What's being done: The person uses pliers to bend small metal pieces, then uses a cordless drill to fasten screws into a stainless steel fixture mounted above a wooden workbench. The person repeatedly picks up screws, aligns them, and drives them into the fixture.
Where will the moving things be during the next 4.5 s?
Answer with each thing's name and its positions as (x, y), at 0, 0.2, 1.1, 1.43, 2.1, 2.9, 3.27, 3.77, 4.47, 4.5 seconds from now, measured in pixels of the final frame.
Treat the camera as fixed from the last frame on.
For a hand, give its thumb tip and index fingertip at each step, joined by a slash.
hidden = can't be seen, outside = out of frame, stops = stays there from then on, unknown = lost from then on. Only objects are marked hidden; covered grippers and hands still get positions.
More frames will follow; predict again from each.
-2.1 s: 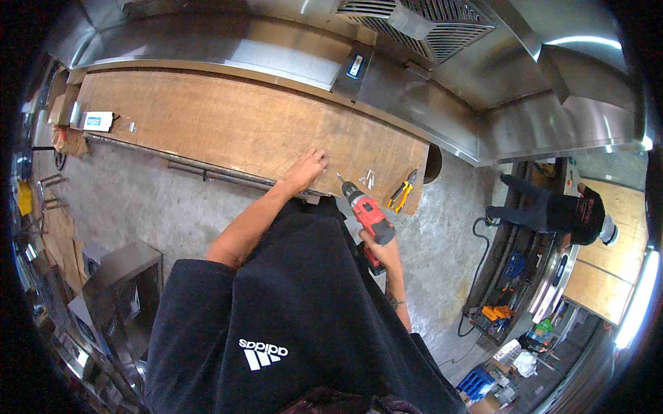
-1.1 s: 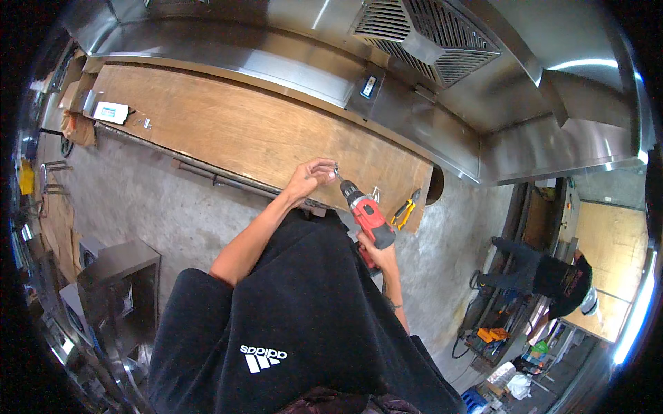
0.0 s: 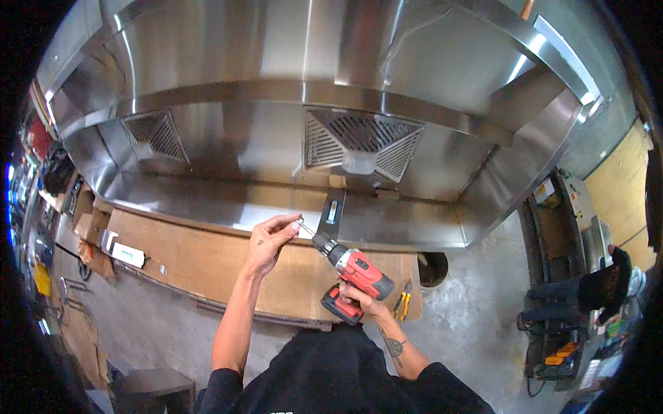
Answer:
red and black cordless drill: (356, 271) (362, 227) (360, 97) (347, 71) (345, 47) (345, 45) (354, 43) (358, 42) (353, 45) (352, 45)
small screw with metal clip: (299, 220) (311, 155) outside outside outside outside outside outside outside outside
left hand: (296, 226)/(297, 216) (304, 160)/(304, 153) outside outside outside outside outside outside outside outside
right hand: (340, 288)/(338, 278) (343, 241)/(337, 231) (340, 105)/(328, 92) (326, 88)/(334, 65) (336, 57)/(328, 45) (340, 51)/(334, 38) (350, 49)/(345, 37) (352, 46)/(344, 35) (342, 56)/(336, 42) (341, 56)/(335, 42)

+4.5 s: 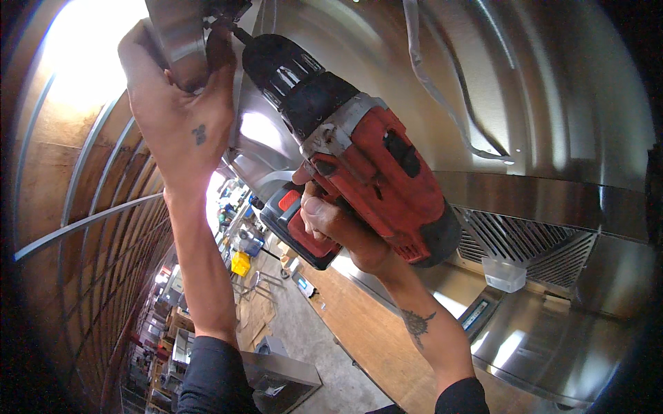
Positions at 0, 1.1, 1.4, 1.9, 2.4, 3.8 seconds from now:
red and black cordless drill: (355, 155) (373, 146) (371, 147) (364, 149) (356, 152) (353, 152)
left hand: (229, 32)/(177, 18) (225, 34)/(172, 13) (219, 36)/(173, 12) (220, 29)/(178, 4) (232, 36)/(180, 18) (227, 50)/(197, 25)
right hand: (305, 208)/(297, 187) (324, 204)/(315, 177) (324, 201)/(315, 175) (319, 198)/(312, 182) (320, 200)/(312, 174) (324, 194)/(322, 165)

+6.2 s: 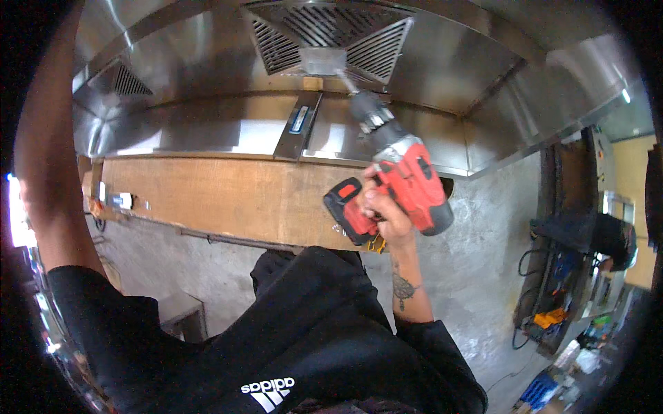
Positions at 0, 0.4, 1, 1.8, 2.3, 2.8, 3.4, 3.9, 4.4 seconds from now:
red and black cordless drill: (402, 178) (326, 230) (205, 222) (190, 197) (171, 201) (191, 200) (138, 212) (125, 211) (132, 216)
right hand: (365, 194)/(361, 174) (331, 247)/(332, 239) (224, 224)/(218, 212) (207, 203)/(199, 183) (166, 227)/(166, 212) (216, 213)/(206, 189) (150, 226)/(157, 212) (139, 224)/(144, 213) (148, 231)/(151, 219)

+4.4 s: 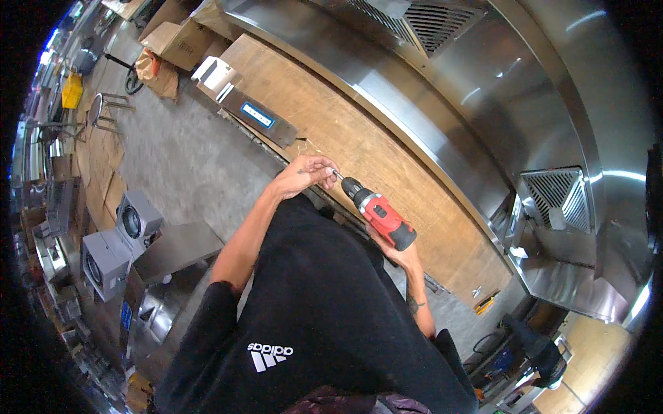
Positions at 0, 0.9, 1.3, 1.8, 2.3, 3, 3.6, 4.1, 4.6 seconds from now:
red and black cordless drill: (381, 215) (379, 216) (381, 215) (377, 218) (375, 217) (377, 212) (381, 209) (383, 208) (394, 202)
small screw with metal clip: (334, 171) (330, 179) (336, 175) (330, 176) (329, 174) (325, 154) (332, 153) (331, 154) (337, 146)
left hand: (332, 171)/(336, 172) (328, 180)/(337, 176) (299, 164)/(302, 154) (298, 161)/(295, 158) (308, 164)/(303, 157) (320, 156)/(323, 151) (329, 159)/(328, 150) (329, 164)/(330, 147) (333, 152)/(337, 134)
right hand: (368, 233)/(374, 216) (372, 235)/(376, 220) (372, 230)/(376, 217) (367, 234)/(372, 220) (366, 232)/(371, 221) (363, 228)/(367, 215) (366, 225)/(372, 212) (366, 226)/(373, 211) (373, 214)/(377, 203)

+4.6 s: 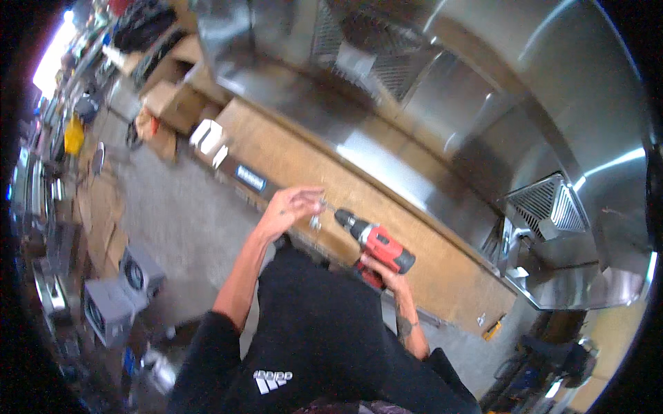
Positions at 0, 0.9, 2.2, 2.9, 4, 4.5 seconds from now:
red and black cordless drill: (378, 246) (410, 42) outside outside outside outside
small screw with metal clip: (322, 202) outside hidden hidden hidden hidden
left hand: (318, 207)/(321, 191) outside unknown
right hand: (362, 260)/(365, 250) (381, 46)/(373, 38) outside outside outside outside

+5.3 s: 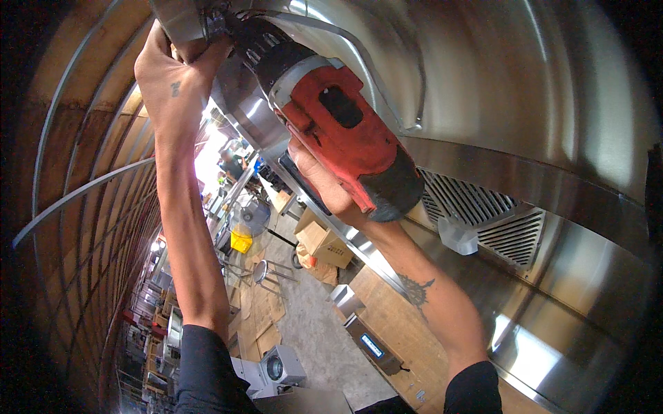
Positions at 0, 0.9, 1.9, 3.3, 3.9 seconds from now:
red and black cordless drill: (329, 122) (335, 121) (420, 190) (340, 116) (341, 117)
small screw with metal clip: (215, 18) (226, 14) (228, 7) stops
left hand: (214, 41)/(203, 15) (220, 40)/(206, 20) (232, 13)/(205, 11) (215, 30)/(200, 12) (216, 27)/(198, 12)
right hand: (294, 165)/(287, 145) (304, 158)/(306, 141) (377, 210)/(371, 193) (294, 153)/(290, 165) (298, 151)/(289, 163)

